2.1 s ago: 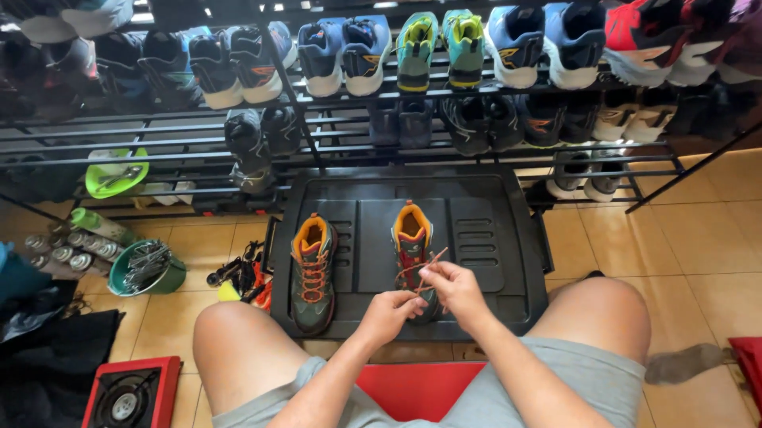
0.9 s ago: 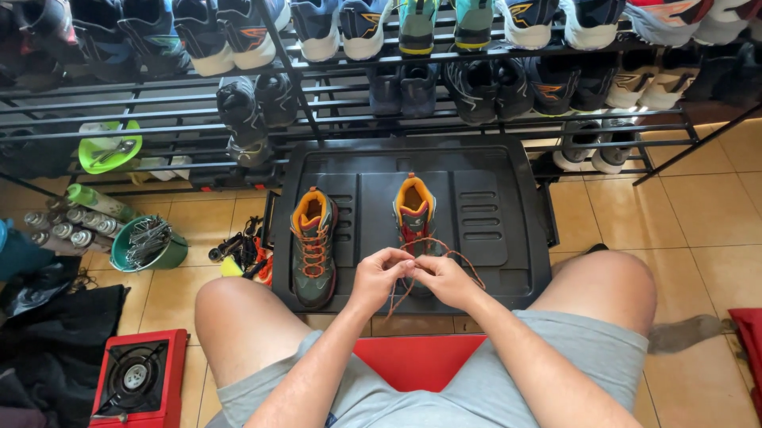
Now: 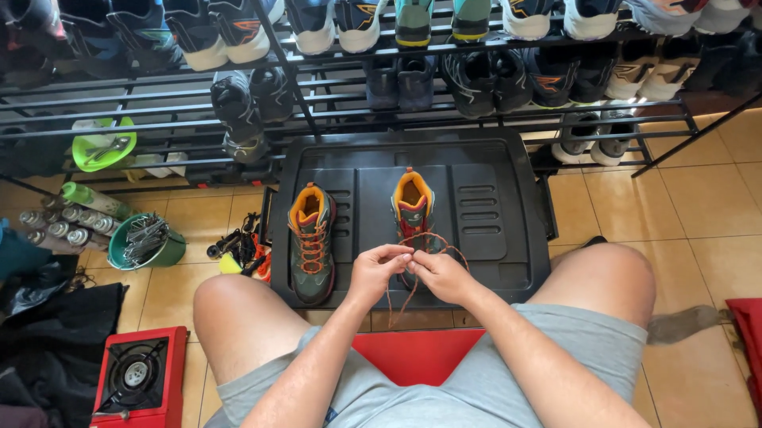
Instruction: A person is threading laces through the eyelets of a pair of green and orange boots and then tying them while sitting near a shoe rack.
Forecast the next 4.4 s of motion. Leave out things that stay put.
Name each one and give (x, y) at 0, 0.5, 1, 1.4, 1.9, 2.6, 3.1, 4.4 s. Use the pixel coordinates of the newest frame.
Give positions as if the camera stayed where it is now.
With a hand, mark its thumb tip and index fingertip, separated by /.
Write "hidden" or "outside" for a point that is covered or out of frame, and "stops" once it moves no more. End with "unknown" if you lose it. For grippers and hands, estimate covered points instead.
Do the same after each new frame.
orange shoelace: (429, 250) (426, 251) (423, 250) (424, 250) (420, 253) (421, 269) (440, 256) (423, 242)
left hand: (412, 256)/(411, 247) (410, 256)/(409, 240) (410, 256)/(410, 245) (410, 259)/(410, 250) (414, 263)/(413, 251) (421, 255)/(427, 256) (441, 247)/(448, 248) (432, 221)/(433, 216)
right hand: (411, 264)/(413, 273) (409, 260)/(413, 278) (407, 261)/(408, 272) (408, 267)/(416, 280) (411, 270)/(411, 268) (418, 255)/(420, 262) (439, 208)/(443, 213) (429, 235)/(424, 222)

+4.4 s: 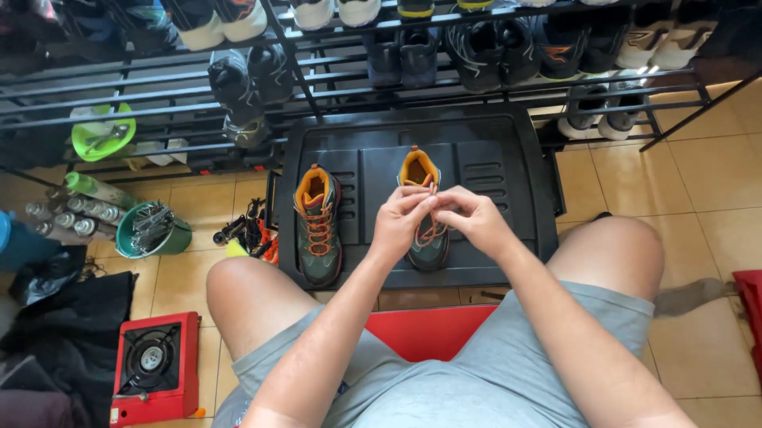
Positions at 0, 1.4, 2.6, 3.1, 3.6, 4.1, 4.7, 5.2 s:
orange shoelace: (429, 221) (426, 187) (443, 197) (439, 208) (434, 207) stops
left hand: (437, 200)/(438, 195) (437, 172)/(437, 159) (432, 229)/(430, 228) (430, 229)/(428, 228) (429, 223)/(428, 220) (433, 220)/(433, 216) (426, 212)/(424, 205) (428, 210)/(427, 206)
right hand: (434, 215)/(429, 201) (430, 155)/(429, 155) (450, 197)/(445, 191) (429, 238)/(430, 236) (432, 233)/(433, 234) (425, 251)/(431, 237) (430, 231)/(433, 231) (427, 236)/(429, 236)

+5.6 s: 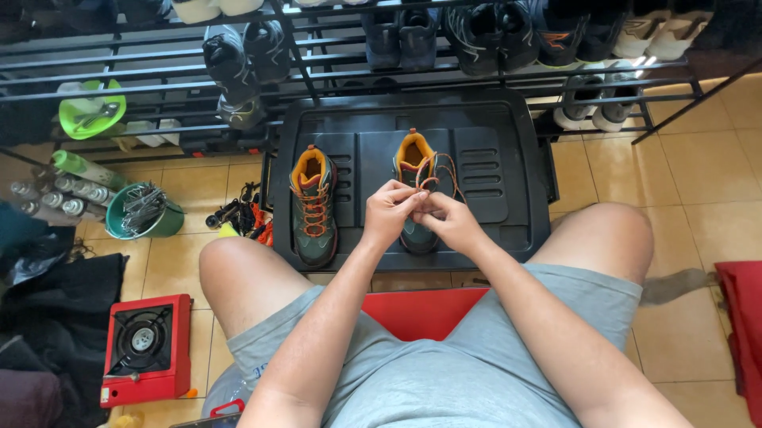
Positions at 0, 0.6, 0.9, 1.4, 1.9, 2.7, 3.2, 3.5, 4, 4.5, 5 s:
orange shoelace: (430, 185) (437, 203) (441, 212) (436, 213) (447, 225) (425, 223) (425, 233) (427, 230) (425, 235) stops
left hand: (424, 195)/(422, 190) (412, 235)/(411, 230) (405, 247)/(406, 245) (419, 257)/(419, 252) (412, 270)/(410, 266) (384, 211)/(394, 215) (365, 201)/(372, 198) (406, 230)/(409, 229) (413, 241)/(414, 233) (411, 225)/(407, 220) (406, 230)/(400, 230)
right hand: (410, 218)/(413, 210) (450, 227)/(451, 229) (464, 209)/(474, 208) (442, 203)/(444, 221) (507, 156)/(495, 159) (443, 236)/(444, 247) (461, 245)/(469, 252) (428, 234)/(432, 228) (416, 225)/(416, 222) (421, 216)/(424, 210) (427, 212)/(440, 213)

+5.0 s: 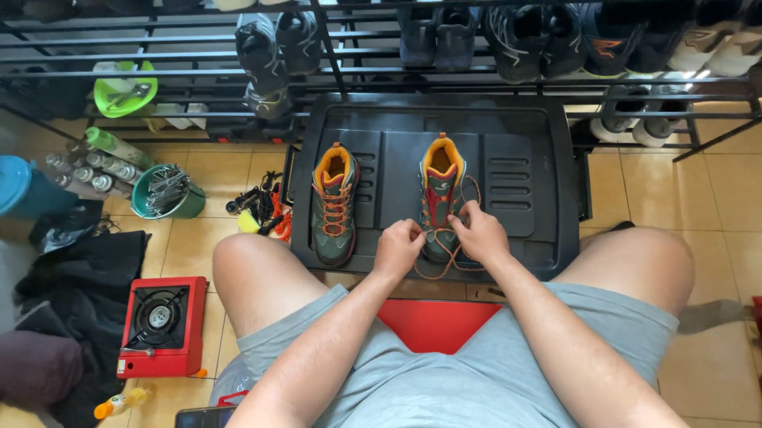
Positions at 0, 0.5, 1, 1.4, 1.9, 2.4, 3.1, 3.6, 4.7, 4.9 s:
green and orange boot: (441, 199) (441, 199) (442, 206) (444, 209) stops
left hand: (424, 235)/(418, 235) (421, 233)/(415, 234) (424, 231)/(417, 235) (425, 238)/(419, 240) (429, 232)/(421, 231) (421, 214)/(420, 214) (425, 224)/(418, 228) (424, 219)/(421, 220) (419, 228)/(417, 229) (365, 189)/(372, 191)
right hand: (448, 220)/(461, 221) (449, 224)/(454, 229) (444, 233)/(453, 237) (446, 238)/(457, 240) (443, 237)/(454, 239) (445, 239)/(455, 241) (444, 241)/(456, 242) (446, 240)/(458, 243) stops

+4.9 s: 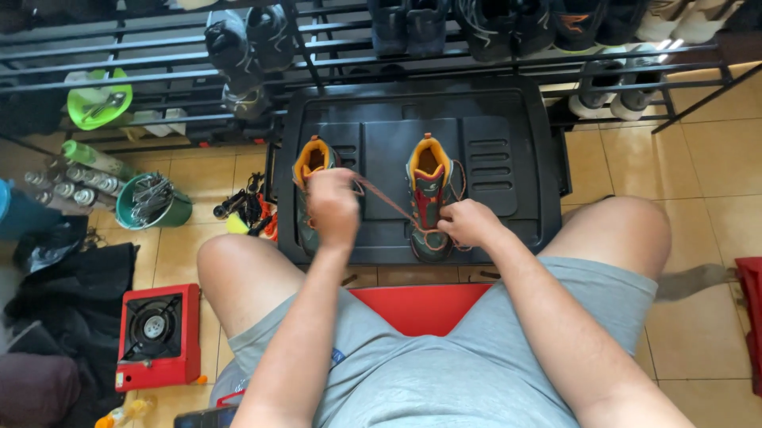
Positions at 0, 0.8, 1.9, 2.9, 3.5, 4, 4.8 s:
orange shoelace: (419, 227) (422, 230) (428, 228) (465, 231) (446, 217) (443, 222) (435, 221)
left hand: (347, 178)/(355, 180) (411, 224)/(405, 218) (417, 222)/(417, 216) (440, 245)/(439, 235) (444, 223)/(450, 230) (402, 200)/(406, 211) (428, 220)/(429, 228)
right hand: (436, 224)/(449, 228) (440, 232)/(442, 225) (448, 232)/(445, 222) (547, 178)/(547, 156) (467, 216)/(467, 219) (508, 243)/(512, 253) (444, 228)/(441, 228)

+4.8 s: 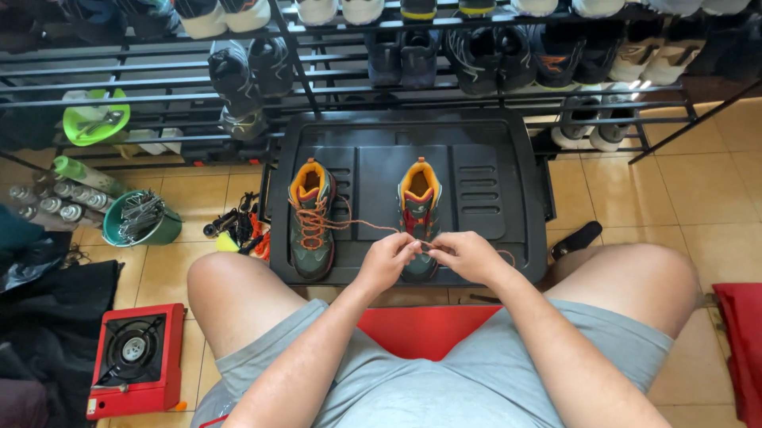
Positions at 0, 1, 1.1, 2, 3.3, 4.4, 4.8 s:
right hand: (433, 251)/(430, 251) (433, 249)/(434, 252) (432, 251)/(435, 253) (427, 247)/(434, 252) (529, 172)/(526, 174) (469, 218)/(477, 200) (438, 235)/(439, 233)

